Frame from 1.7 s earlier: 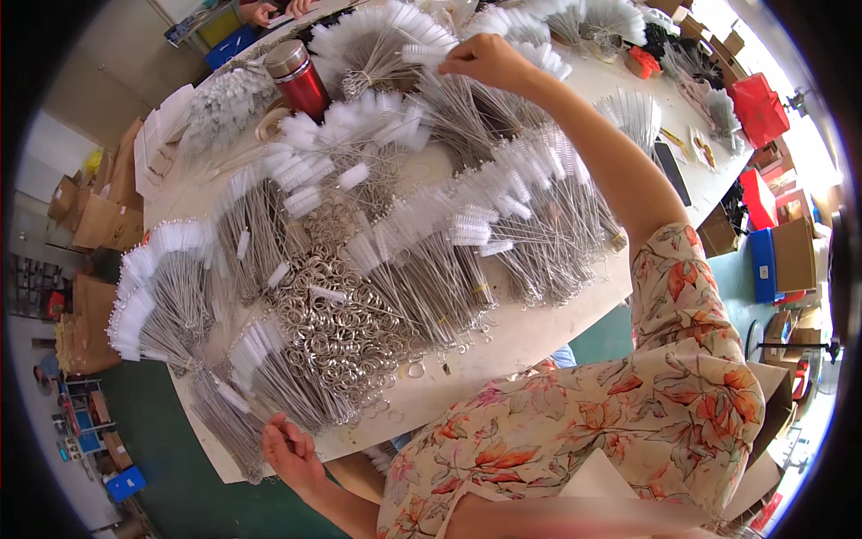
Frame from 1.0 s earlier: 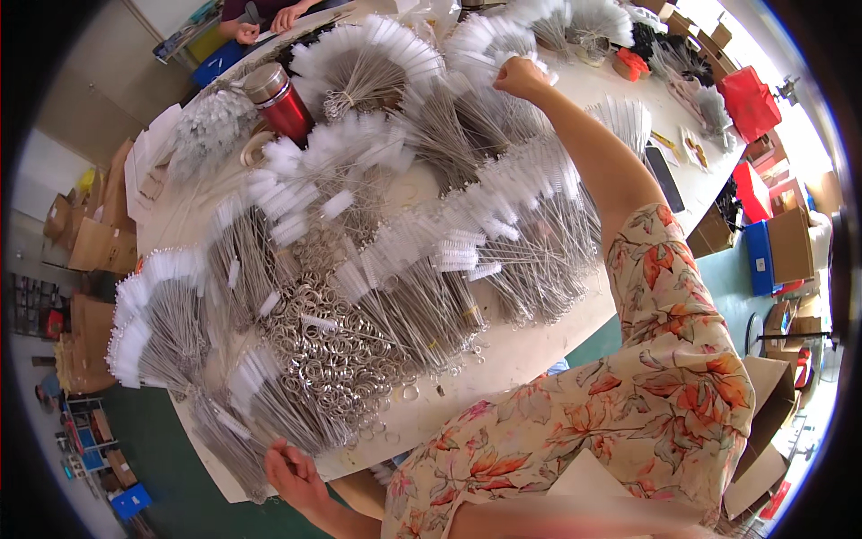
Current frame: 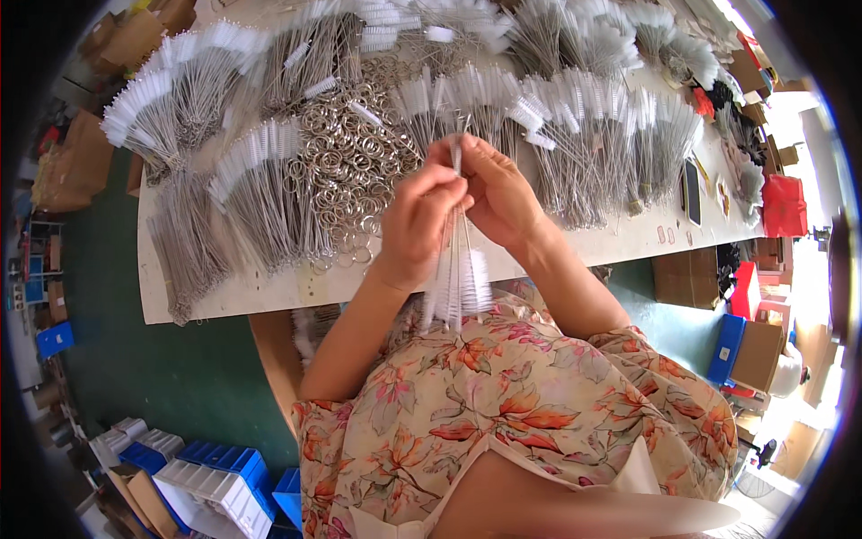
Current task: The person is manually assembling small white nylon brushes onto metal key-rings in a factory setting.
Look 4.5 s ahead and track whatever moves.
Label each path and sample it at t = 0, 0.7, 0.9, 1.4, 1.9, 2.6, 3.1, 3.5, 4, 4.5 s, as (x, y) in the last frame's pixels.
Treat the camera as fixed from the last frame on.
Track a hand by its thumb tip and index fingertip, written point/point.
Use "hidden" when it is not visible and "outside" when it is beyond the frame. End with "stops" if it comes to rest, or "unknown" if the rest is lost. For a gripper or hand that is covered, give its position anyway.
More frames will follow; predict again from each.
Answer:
bunch of white nylon wire brushes: (455, 256) (475, 287) (579, 242) (421, 250) (534, 218) (400, 247) (410, 259) (526, 249) (519, 244) (518, 241)
metal key ring: (417, 230) (417, 230) (420, 230) (410, 232) (413, 252) (396, 239) (398, 244) (420, 254) (426, 261) (426, 266)
left hand: (473, 203)/(468, 180) (459, 287)/(460, 278) (417, 239)/(424, 231) (398, 223)/(399, 217) (410, 259)/(413, 227) (388, 251)/(384, 214) (388, 251)/(390, 214) (352, 250)/(352, 223) (202, 211)/(193, 223) (168, 201)/(172, 202)
right hand: (471, 141)/(442, 149) (478, 280)/(474, 287) (513, 254)/(509, 251) (435, 236)/(424, 237) (445, 278)/(428, 265) (413, 237)/(407, 237) (419, 247)/(417, 256) (435, 259)/(433, 254) (444, 262)/(437, 255) (446, 266)/(438, 257)

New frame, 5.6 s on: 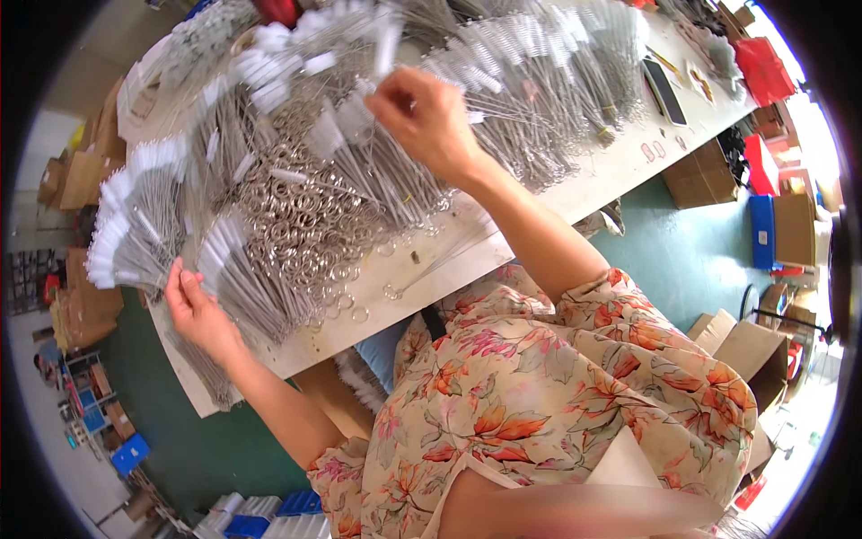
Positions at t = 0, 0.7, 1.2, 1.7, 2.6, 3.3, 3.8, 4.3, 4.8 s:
bunch of white nylon wire brushes: (451, 253) (451, 253) (451, 253) (451, 253) hidden (478, 232) (493, 224) (473, 284) (424, 293)
metal key ring: (391, 291) (391, 291) (391, 291) (391, 291) hidden (390, 288) (369, 296) (366, 300) (352, 286)
bunch of white nylon wire brushes: (385, 57) (535, 30) (607, 21) (536, 0) (364, 279) (628, 184) (411, 279) (390, 300) (355, 270)
left hand: (185, 273)/(179, 261) (240, 305)/(252, 292) (256, 294)/(269, 284) (327, 231)/(327, 207) (397, 309)/(259, 212) (391, 295)/(384, 297) (358, 294)/(355, 282) (358, 302)/(363, 281) (350, 294)/(329, 263)
right hand: (377, 111)/(384, 105) (534, 42)/(536, 43) (608, 36)/(612, 34) outside (367, 271)/(365, 277) (566, 214)/(566, 211) (396, 295)/(390, 288) (392, 293)/(397, 302) (364, 266)/(356, 266)

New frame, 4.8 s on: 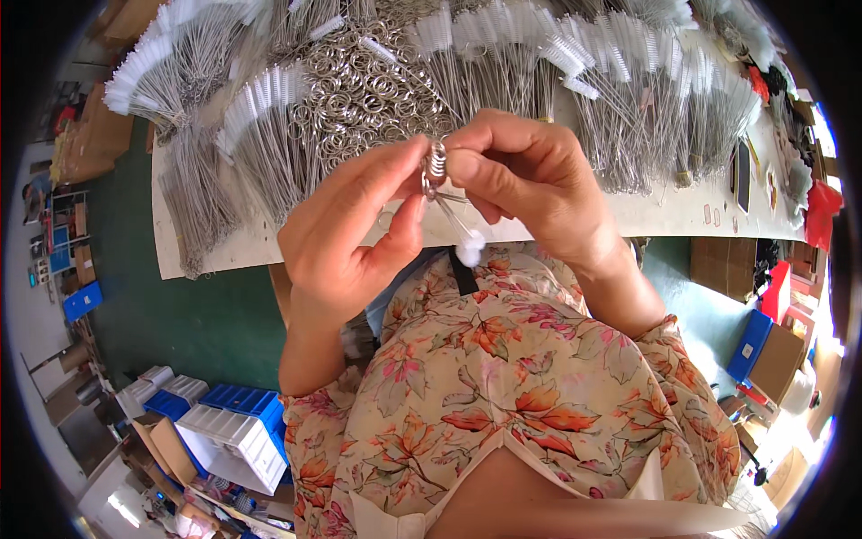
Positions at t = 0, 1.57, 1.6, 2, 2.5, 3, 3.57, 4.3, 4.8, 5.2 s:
bunch of white nylon wire brushes: (461, 232) (316, 273) (312, 278) (303, 335) (397, 331) hidden hidden hidden hidden hidden
metal key ring: (430, 179) (291, 250) (281, 254) hidden hidden hidden hidden hidden hidden hidden
left hand: (414, 191)/(419, 141) (233, 304)/(255, 285) (225, 311)/(246, 291) (325, 289)/(327, 289) (400, 352)/(395, 351) (186, 199)/(197, 187) (166, 56)/(158, 64) outside (226, 0)/(233, 3) (182, 128)/(198, 121)
right hand: (455, 163)/(438, 162) (323, 278)/(320, 262) (321, 276)/(318, 261) (396, 245)/(395, 239) (393, 244)/(394, 239) (422, 201)/(421, 192) (470, 157)/(469, 148) outside outside outside

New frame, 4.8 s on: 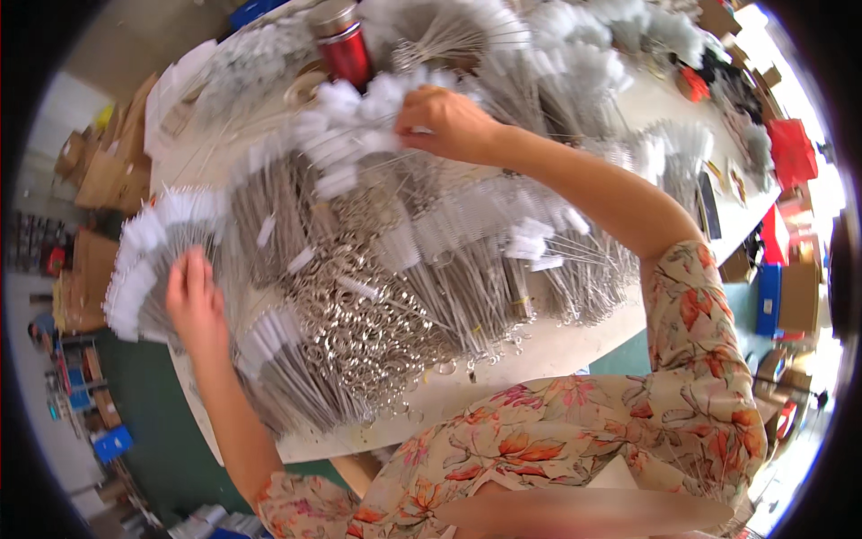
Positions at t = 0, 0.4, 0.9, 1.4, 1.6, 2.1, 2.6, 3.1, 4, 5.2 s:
bunch of white nylon wire brushes: (404, 115) (565, 14) (587, 45) (491, 71) (476, 74) (424, 192) (479, 415) (586, 328) (441, 422) (426, 448)
metal key ring: hidden hidden hidden (442, 367) (442, 367) (442, 367) (442, 367) (442, 367) (431, 412) (423, 455)
left hand: (192, 256)/(199, 251) (214, 383)/(224, 370) (249, 407)/(264, 398) (276, 423)/(290, 415) (281, 444)/(294, 437) (354, 381)/(348, 355) (476, 376)/(473, 377) (477, 402)/(474, 390) (409, 407)/(415, 399) (421, 449)/(410, 438)
right hand: (405, 140)/(403, 132) (563, 36)/(569, 34) (568, 47)/(578, 50) (496, 103)/(491, 95) (495, 101)/(496, 88) (407, 237)/(380, 250) (467, 320)/(447, 330) (526, 365)/(527, 363) (450, 421)/(445, 415) (434, 455)/(434, 446)

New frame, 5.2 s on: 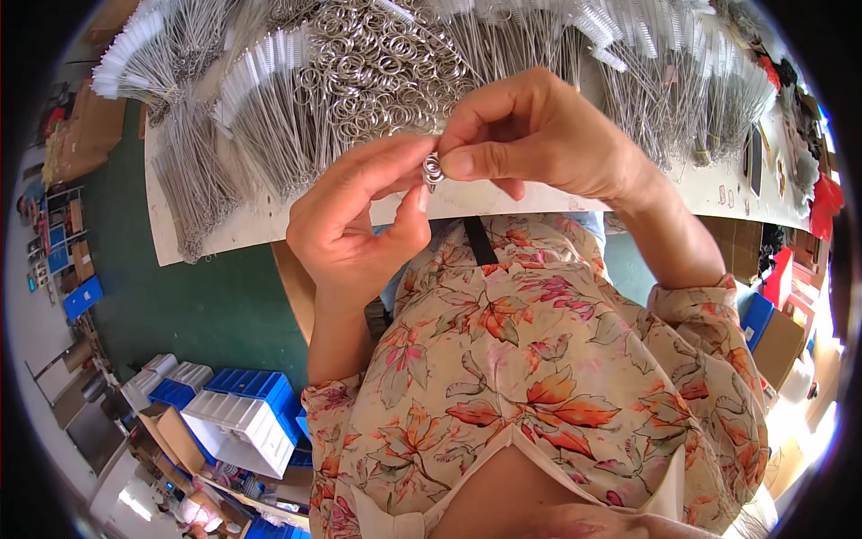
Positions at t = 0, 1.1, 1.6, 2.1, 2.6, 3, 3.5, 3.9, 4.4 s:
bunch of white nylon wire brushes: (435, 168) (441, 195) (440, 204) (441, 179) (457, 207) (513, 186) (581, 168) (597, 178) (581, 173)
metal key ring: (431, 167) (439, 193) (434, 189) (444, 161) (461, 181) (449, 163) (441, 161) (493, 182) (483, 179)
left hand: (421, 184)/(416, 140) (429, 198)/(422, 163) (426, 203)/(419, 163) (435, 180)/(432, 139) (443, 175)/(446, 147) (431, 178)/(428, 139) (433, 169)/(437, 135) (303, 152)/(302, 134) (177, 195)/(178, 201)
right hand: (450, 168)/(449, 169) (456, 189)/(454, 188) (460, 197)/(453, 194) (464, 157)/(457, 157) (477, 173)/(467, 169) (474, 166)/(465, 152) (478, 173)/(458, 157) (526, 185)/(510, 174) (516, 159)/(511, 151)

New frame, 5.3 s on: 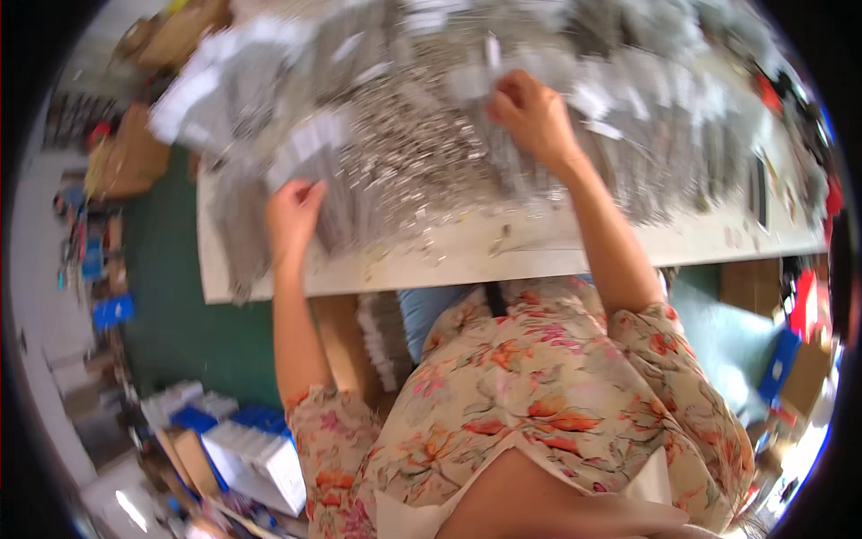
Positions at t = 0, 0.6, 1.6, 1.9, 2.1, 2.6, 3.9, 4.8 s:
bunch of white nylon wire brushes: (494, 65) (648, 130) (770, 89) (662, 57) (555, 88) (535, 120) (416, 235) (570, 272)
left hand: (318, 183)/(309, 188) (260, 174)/(261, 170) (310, 186)/(327, 177) (492, 138)/(495, 120) (530, 145)/(531, 135) (506, 181)/(516, 165) (459, 156)/(458, 136) (533, 256)/(518, 234)
right hand: (497, 94)/(502, 87) (644, 135)/(649, 135) (761, 91)/(765, 92) (641, 67)/(629, 70) (530, 110)/(528, 117) (509, 140)/(534, 158) (556, 136)/(536, 122) (526, 240)/(521, 251)

